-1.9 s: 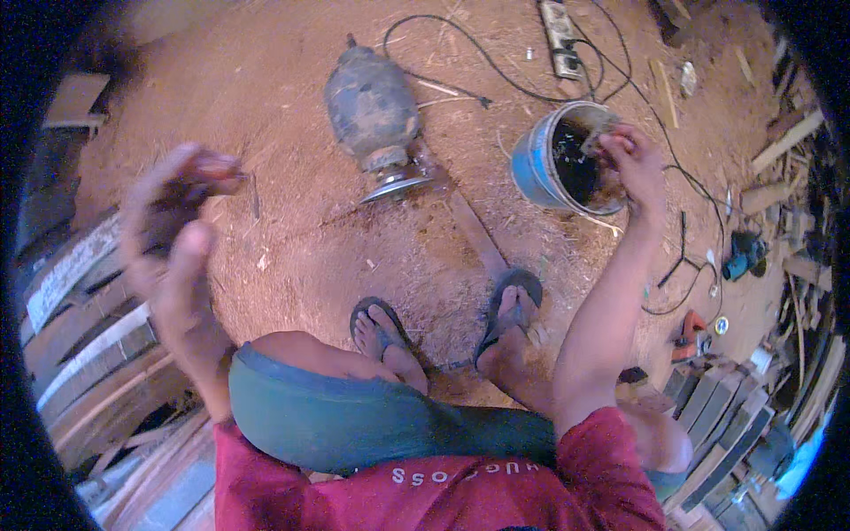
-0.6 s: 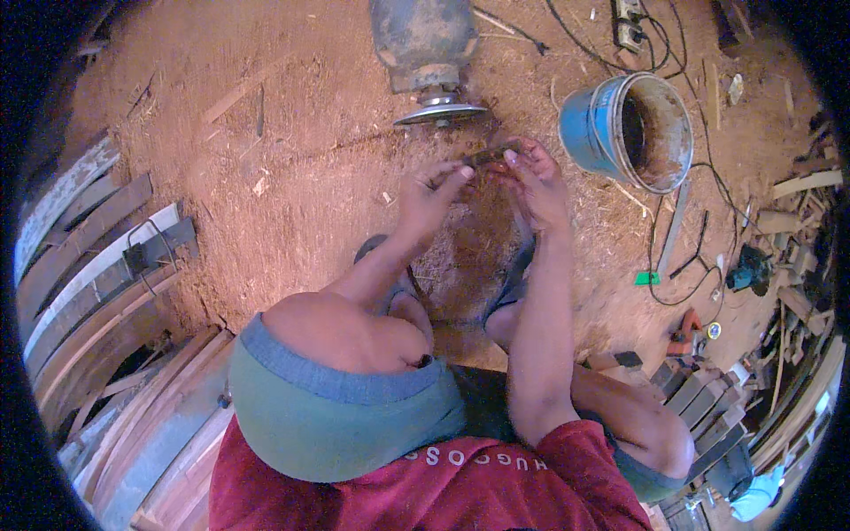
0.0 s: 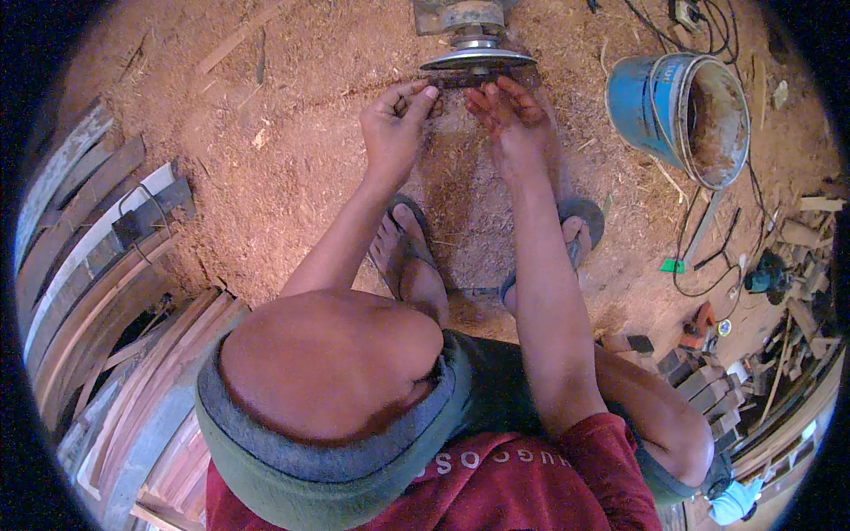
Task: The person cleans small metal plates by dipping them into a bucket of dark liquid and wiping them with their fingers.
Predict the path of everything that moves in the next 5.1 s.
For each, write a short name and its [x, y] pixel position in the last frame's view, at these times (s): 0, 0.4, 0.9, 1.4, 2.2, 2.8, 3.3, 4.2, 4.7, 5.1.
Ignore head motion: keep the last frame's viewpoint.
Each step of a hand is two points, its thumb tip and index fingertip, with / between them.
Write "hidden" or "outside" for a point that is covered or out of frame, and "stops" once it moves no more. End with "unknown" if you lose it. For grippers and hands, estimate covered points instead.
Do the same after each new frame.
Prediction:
small dark metal blade plate: [465, 80] [461, 77] [460, 77] [463, 74] [465, 75] [461, 74] [457, 75] [452, 76] [446, 76] [443, 77]
left hand: [431, 92]/[430, 89] [423, 84]/[425, 80] [421, 83]/[422, 80] [423, 83]/[423, 79] [426, 81]/[426, 79] [420, 82]/[423, 81] [415, 82]/[418, 80] [408, 82]/[411, 80] [404, 82]/[407, 82] [402, 82]/[405, 81]
right hand: [493, 91]/[497, 80] [485, 89]/[491, 79] [482, 88]/[488, 81] [484, 88]/[490, 79] [487, 89]/[492, 81] [483, 89]/[488, 80] [479, 87]/[483, 79] [472, 87]/[477, 82] [466, 85]/[471, 82] [464, 86]/[471, 81]

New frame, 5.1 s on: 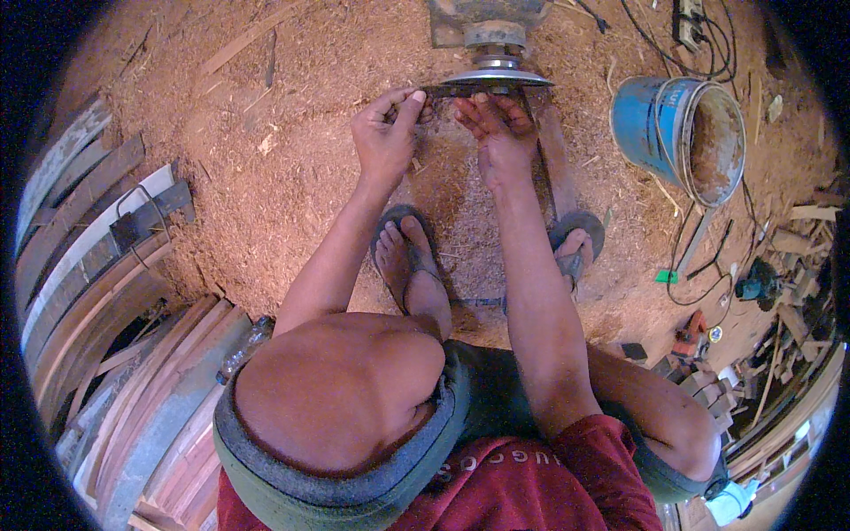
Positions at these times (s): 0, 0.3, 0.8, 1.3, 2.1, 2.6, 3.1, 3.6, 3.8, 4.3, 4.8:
small dark metal blade plate: [458, 92] [454, 91] [451, 91] [447, 90] [439, 90] [436, 91] [432, 90] [427, 91] [426, 91] [422, 91] [408, 92]
left hand: [418, 95]/[421, 94] [414, 95]/[417, 94] [410, 97]/[412, 94] [406, 97]/[410, 95] [398, 98]/[401, 94] [395, 99]/[398, 94] [393, 99]/[395, 95] [387, 99]/[390, 96] [386, 100]/[389, 97] [382, 99]/[387, 96] [367, 110]/[367, 106]

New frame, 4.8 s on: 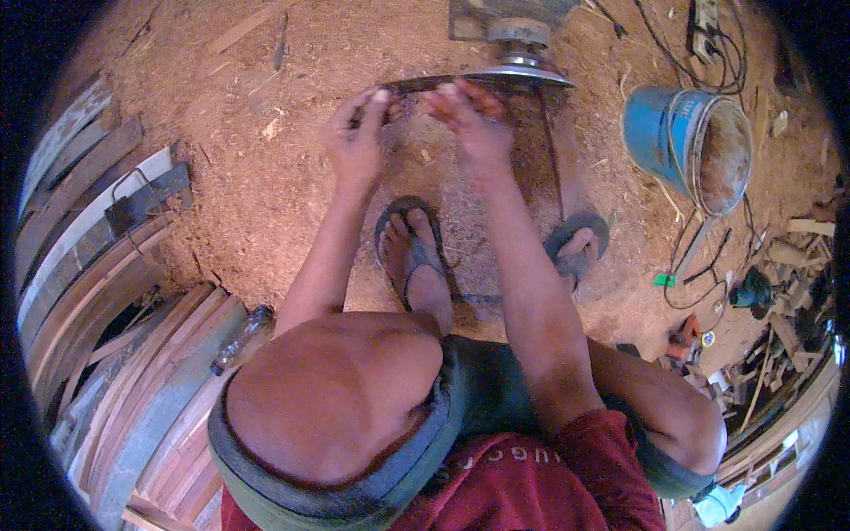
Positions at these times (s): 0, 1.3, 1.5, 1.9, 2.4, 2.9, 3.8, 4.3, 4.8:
small dark metal blade plate: [421, 84] hidden [786, 124] [747, 128] [706, 134] hidden hidden hidden hidden

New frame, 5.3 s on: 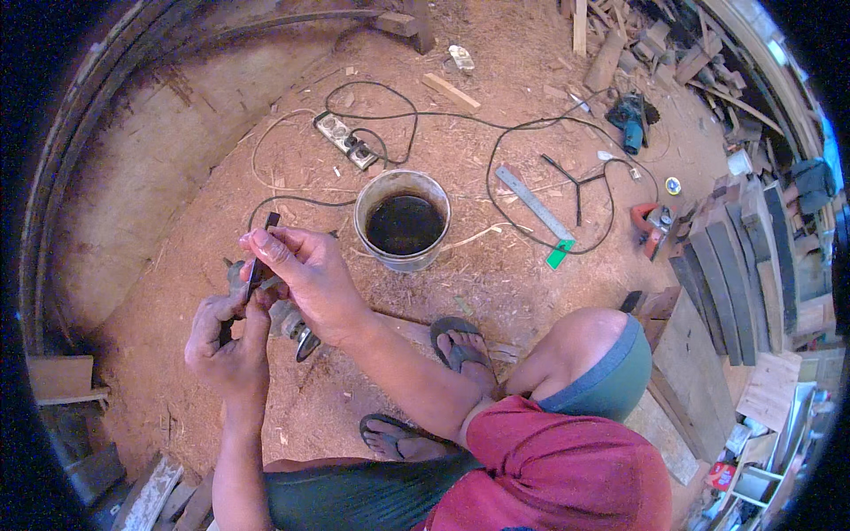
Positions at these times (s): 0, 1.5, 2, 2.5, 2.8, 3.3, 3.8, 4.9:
small dark metal blade plate: [260, 255] [260, 242] [335, 341] [356, 319] [351, 332] [330, 343] stops
left hand: [252, 301]/[244, 299] [249, 290]/[237, 289] [325, 364]/[321, 357] [349, 340]/[347, 339] [342, 349]/[341, 348] [320, 361]/[321, 358] stops
right hand: [258, 238]/[244, 247] [242, 273]/[231, 275] [347, 323]/[340, 313] [366, 310]/[363, 305] [361, 323]/[360, 316] [345, 339]/[345, 332] stops

